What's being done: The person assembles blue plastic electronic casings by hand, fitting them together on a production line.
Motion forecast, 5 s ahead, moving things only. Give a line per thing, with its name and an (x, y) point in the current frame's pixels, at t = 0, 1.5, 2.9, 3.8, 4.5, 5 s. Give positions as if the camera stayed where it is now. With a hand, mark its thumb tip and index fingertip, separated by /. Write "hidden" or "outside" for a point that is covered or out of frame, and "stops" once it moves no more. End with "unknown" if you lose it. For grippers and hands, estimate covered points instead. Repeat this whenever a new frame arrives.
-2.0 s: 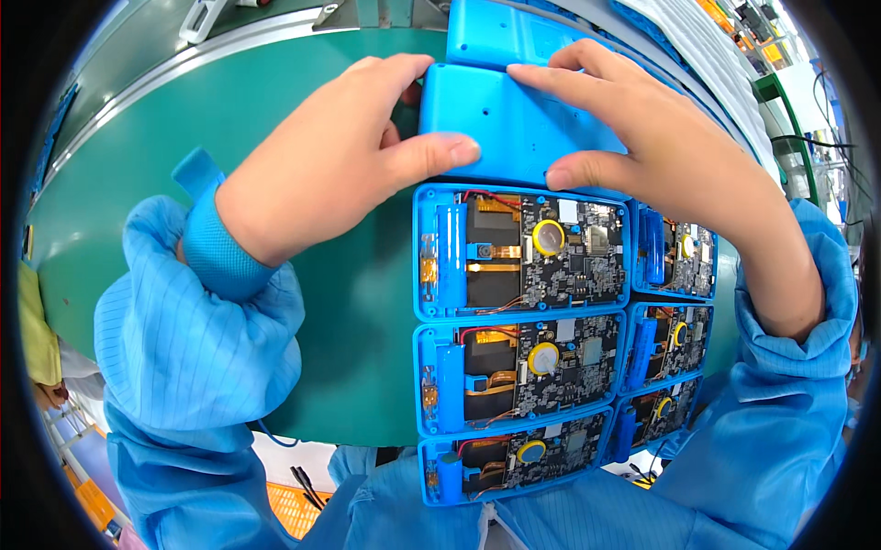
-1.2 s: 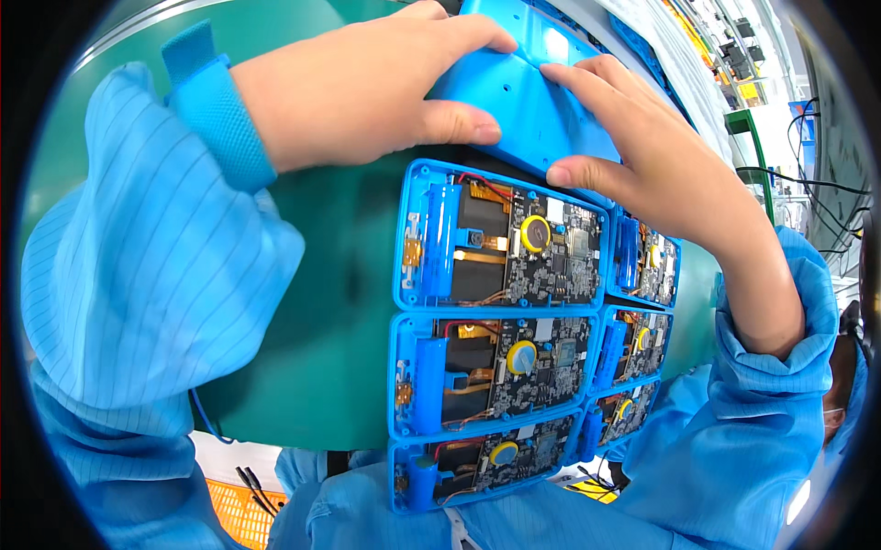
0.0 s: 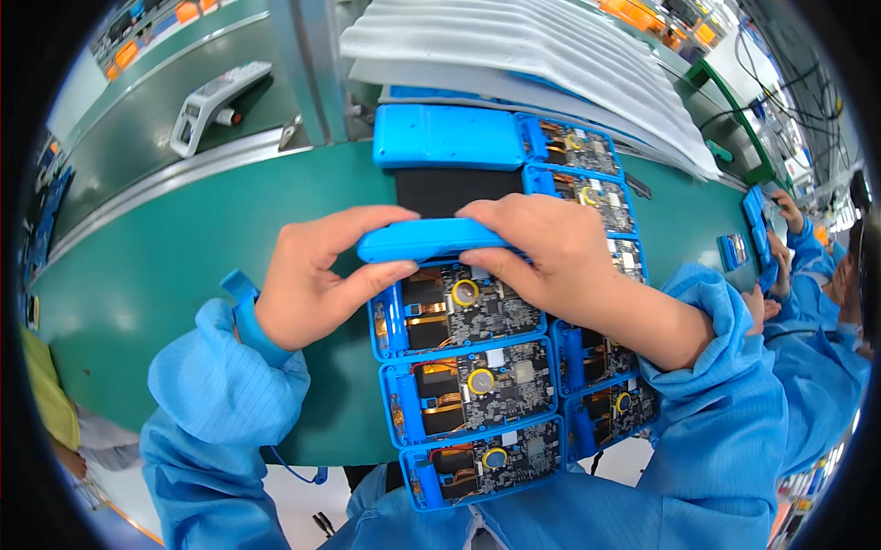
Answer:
closed blue plastic device casing: (447, 239) (436, 257) (452, 171) (440, 216) (439, 209) (445, 215)
left hand: (402, 270)/(404, 221) (425, 285)/(434, 236) (443, 260)/(492, 197) (378, 242)/(400, 185) (378, 240)/(399, 187) (400, 247)/(417, 183)
right hand: (467, 256)/(463, 211) (454, 271)/(451, 226) (529, 155)/(503, 189) (515, 236)/(516, 205) (499, 234)/(500, 195) (521, 233)/(513, 186)

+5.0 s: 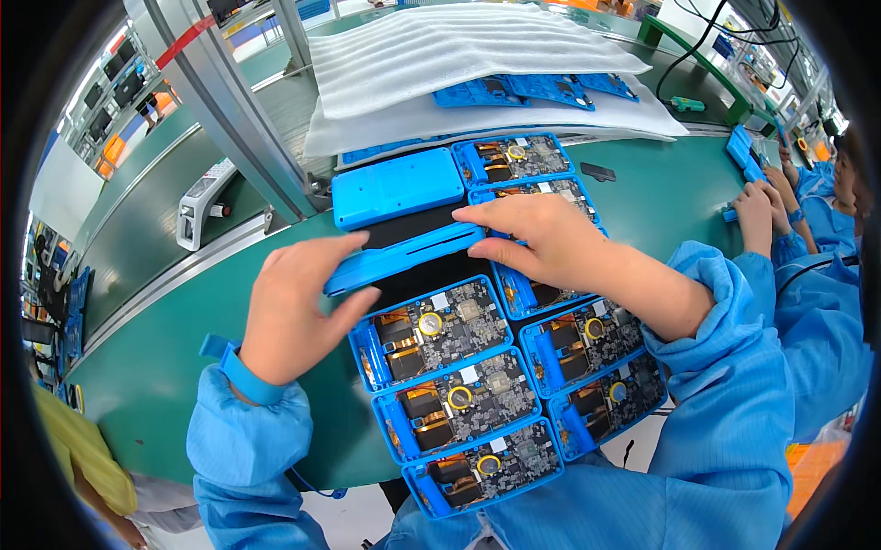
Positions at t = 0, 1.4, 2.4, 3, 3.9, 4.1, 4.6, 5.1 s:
closed blue plastic device casing: (406, 256) (394, 273) (386, 258) (409, 264) (399, 264) stops
white ribbed foam sheet: (468, 48) (468, 48) (468, 48) (468, 48) (455, 30) (450, 6) outside outside
left hand: (372, 292)/(370, 237) (404, 294)/(387, 247) (448, 273)/(447, 221) (418, 287)/(417, 239) (440, 260)/(434, 246) (445, 261)/(437, 241) (466, 267)/(441, 219) (468, 266)/(437, 225)
right hand: (477, 254)/(460, 213) (438, 289)/(441, 254) (477, 186)/(471, 167) (478, 243)/(437, 229) (458, 73)/(445, 62) (457, 7)/outside outside outside

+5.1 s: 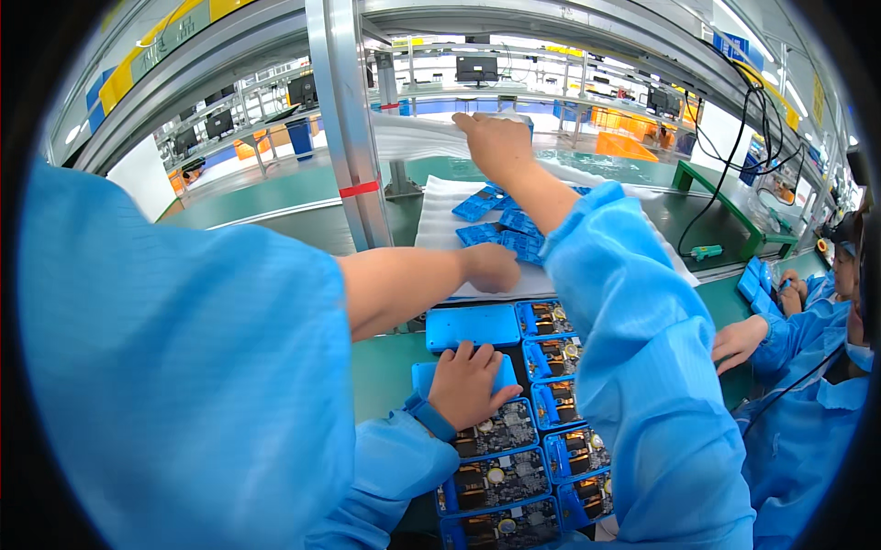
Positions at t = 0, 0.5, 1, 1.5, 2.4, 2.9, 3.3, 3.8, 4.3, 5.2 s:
closed blue plastic device casing: (465, 378) (465, 378) (465, 378) (465, 378) (465, 378) (473, 379) (492, 379) (483, 381) (477, 381) (591, 326)
white ribbed foam sheet: (461, 140) (447, 203) (479, 224) (344, 206) (347, 242) (325, 224) stops
left hand: (515, 390)/(497, 358) (514, 396)/(496, 361) (511, 395)/(498, 355) (511, 406)/(500, 357) (502, 405)/(493, 357) (475, 392)/(461, 350) (483, 394)/(491, 364) (478, 409)/(489, 362) (457, 409)/(470, 368) (532, 357)/(549, 316)
right hand: (476, 134)/(454, 124) (390, 202)/(392, 198) (557, 261)/(546, 230) (411, 218)/(395, 203) (405, 272)/(413, 249) (502, 374)/(501, 339) (511, 394)/(502, 368) (515, 402)/(509, 377) (518, 400)/(504, 371) (614, 339)/(614, 307)

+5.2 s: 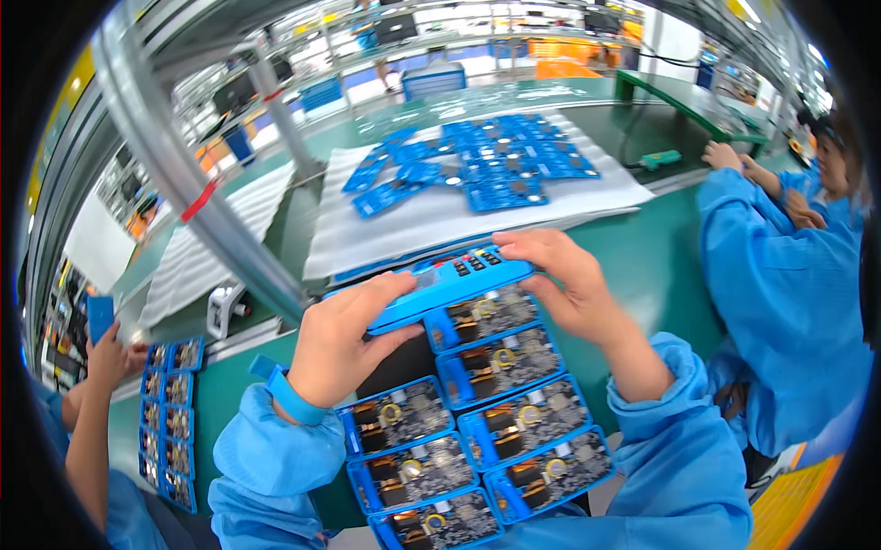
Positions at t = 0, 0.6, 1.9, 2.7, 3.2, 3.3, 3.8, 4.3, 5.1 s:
closed blue plastic device casing: (452, 286) (564, 259) (722, 229) (722, 229) (722, 229) (722, 229) hidden hidden hidden
blue plastic back cover: (505, 194) (505, 194) (505, 194) (505, 194) (504, 183) (495, 178) (403, 336) (400, 316) (409, 292)
left hand: (410, 330)/(409, 280) (517, 296)/(515, 258) (523, 287)/(503, 216) (373, 396)/(373, 390) (368, 390)/(367, 384) (363, 387)/(365, 379) (342, 356)/(342, 327) (330, 367)/(322, 325) (362, 421)/(362, 393)
right hand: (513, 290)/(498, 250) (550, 274)/(555, 208) (578, 237)/(576, 204) (507, 194)/(546, 178) (509, 176)/(530, 177) (507, 177)/(514, 179) (449, 323)/(428, 308) (470, 270)/(417, 317) (485, 290)/(437, 285)

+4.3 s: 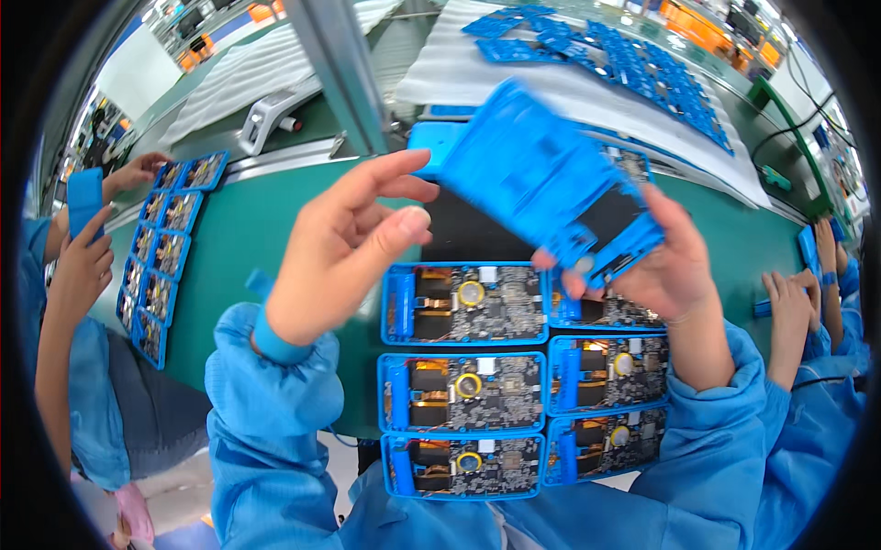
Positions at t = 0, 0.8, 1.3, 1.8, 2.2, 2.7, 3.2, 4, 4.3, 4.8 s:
blue plastic back cover: (551, 186) (570, 161) (553, 173) (544, 176) (548, 199) (542, 215) (538, 190) (519, 198) (472, 246) (459, 304)
left hand: (419, 219)/(418, 159) (416, 306)/(422, 268) (418, 319)/(423, 299) (404, 320)/(415, 303) (408, 295)/(420, 285) (418, 297)/(424, 290) (391, 281)/(394, 252) (401, 295)/(405, 269) (388, 284)/(397, 255) (414, 337)/(436, 247)
right hand: (651, 173)/(556, 197) (672, 206)/(583, 171) (641, 226)/(578, 176) (634, 230)/(565, 175) (633, 231)/(556, 201) (634, 234)/(557, 188) (630, 241)/(570, 180) (602, 278)/(560, 191) (563, 321)/(535, 221) (545, 351)/(494, 277)

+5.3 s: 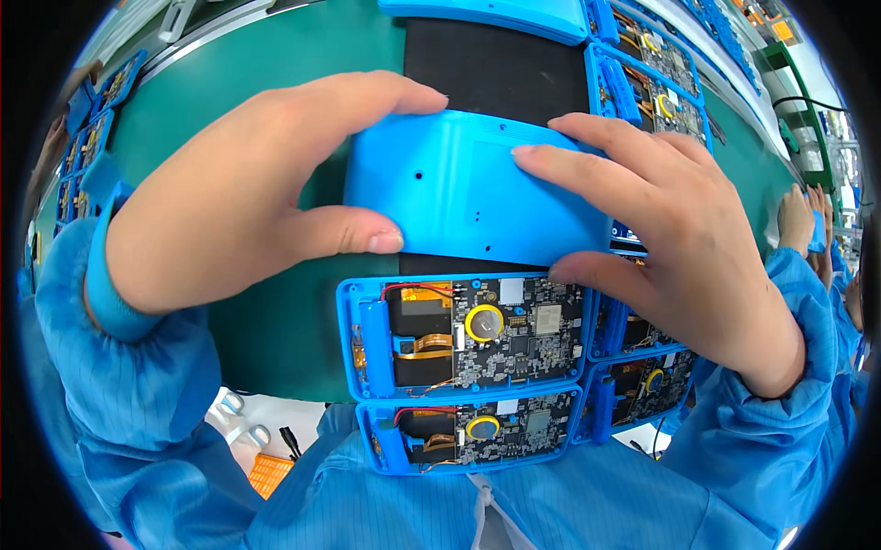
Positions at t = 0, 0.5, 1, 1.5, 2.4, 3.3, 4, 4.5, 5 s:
blue plastic back cover: (475, 186) (479, 178) (459, 222) (488, 262) (511, 136) (511, 128) (573, 132) (468, 129) (451, 132)
blue casing with circuit board: (475, 199) (475, 192) (448, 248) (479, 274) (497, 154) (499, 146) (558, 145) (462, 152) (452, 157)
left hand: (381, 242)/(431, 103) (378, 227)/(437, 99) (388, 292)/(418, 183) (382, 313)/(412, 235) (452, 166)/(488, 110) (446, 155)/(492, 103) (549, 159)/(570, 106) (371, 175)/(400, 101) (385, 182)/(415, 87)
right hand: (590, 263)/(538, 156) (568, 236)/(536, 104) (541, 259)/(536, 197) (568, 304)/(558, 234) (568, 181)/(559, 122) (616, 184)/(618, 169) (587, 171)/(597, 133) (539, 191)/(543, 108) (500, 185)/(495, 115)

